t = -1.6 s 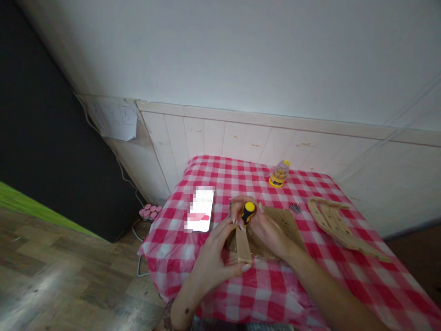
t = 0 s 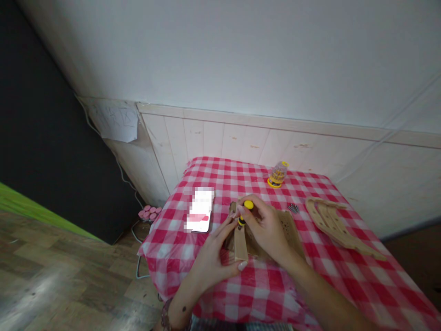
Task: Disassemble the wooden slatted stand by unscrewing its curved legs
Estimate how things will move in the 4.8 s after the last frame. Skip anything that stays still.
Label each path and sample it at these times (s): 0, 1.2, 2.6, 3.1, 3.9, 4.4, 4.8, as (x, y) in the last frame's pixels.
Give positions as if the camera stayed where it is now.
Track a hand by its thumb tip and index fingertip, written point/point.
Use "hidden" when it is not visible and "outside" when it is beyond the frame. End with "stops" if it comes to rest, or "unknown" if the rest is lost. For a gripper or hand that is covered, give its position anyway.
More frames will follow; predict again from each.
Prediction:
yellow and black screwdriver: (245, 214) (247, 216) (275, 211) (349, 268) (340, 274) (301, 205) (295, 207)
left hand: (246, 263)/(238, 220) (245, 266)/(238, 223) (245, 262)/(227, 253) (246, 259)/(236, 236) (240, 259)/(237, 226) (227, 227)/(228, 214) (229, 226)/(230, 215)
right hand: (238, 205)/(239, 211) (254, 203)/(237, 211) (288, 197)/(283, 206) (323, 222)/(322, 234) (316, 233)/(306, 229) (298, 204)/(295, 205) (294, 206)/(291, 205)

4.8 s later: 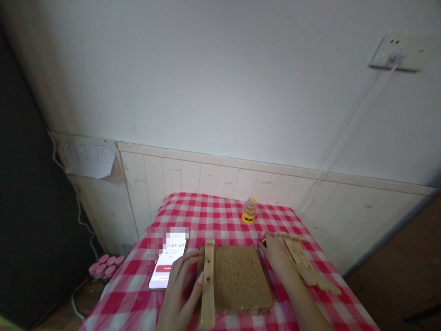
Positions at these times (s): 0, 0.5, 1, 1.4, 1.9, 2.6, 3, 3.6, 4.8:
yellow and black screwdriver: (265, 243) (266, 240) (262, 239) (224, 249) (223, 255) (229, 254) (223, 260) (222, 264) (221, 266)
small metal screw: hidden hidden hidden hidden (207, 248) (209, 249) (207, 256) (206, 259) (207, 262)
left hand: (198, 274)/(201, 260) (201, 275)/(205, 262) (198, 276)/(206, 270) (206, 258)/(212, 253) (205, 255)/(210, 260) (206, 261)/(210, 260) (203, 264)/(207, 258) (204, 263)/(207, 259) (206, 260)/(210, 259)
right hand: (264, 242)/(261, 241) (264, 237)/(262, 238) (255, 230)/(253, 235) (217, 238)/(215, 245) (212, 246)/(209, 251) (214, 247)/(212, 253) (213, 249)/(208, 257) (214, 254)/(207, 258) (212, 257)/(205, 255)

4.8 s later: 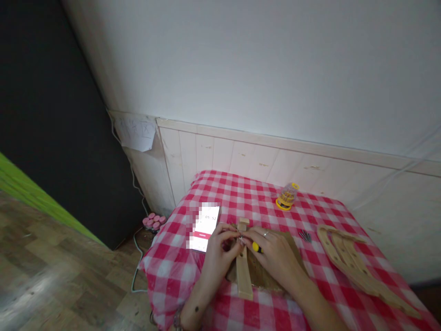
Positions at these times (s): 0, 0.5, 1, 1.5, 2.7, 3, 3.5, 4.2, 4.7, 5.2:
yellow and black screwdriver: (256, 247) (292, 234) (252, 224) (251, 223) (256, 224) (256, 216) (254, 222) (253, 223) (251, 220) (250, 220)
right hand: (247, 237)/(239, 233) (272, 220)/(265, 219) (258, 211)/(249, 218) (258, 209)/(248, 216) (254, 220)/(250, 222) (265, 207)/(245, 209) (258, 215)/(241, 216) (254, 222)/(245, 221) (252, 219)/(249, 215) (255, 214)/(244, 215)

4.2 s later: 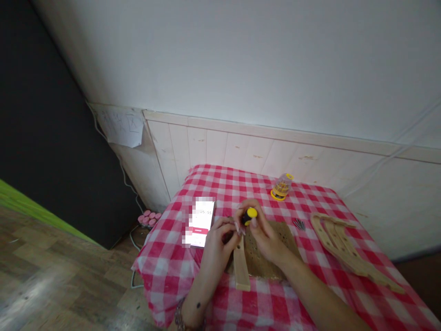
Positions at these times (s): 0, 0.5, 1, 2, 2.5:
right hand: (249, 215)/(240, 215) (248, 212)/(244, 208) (251, 207)/(239, 209) (252, 204)/(234, 206) (247, 212)/(244, 208)

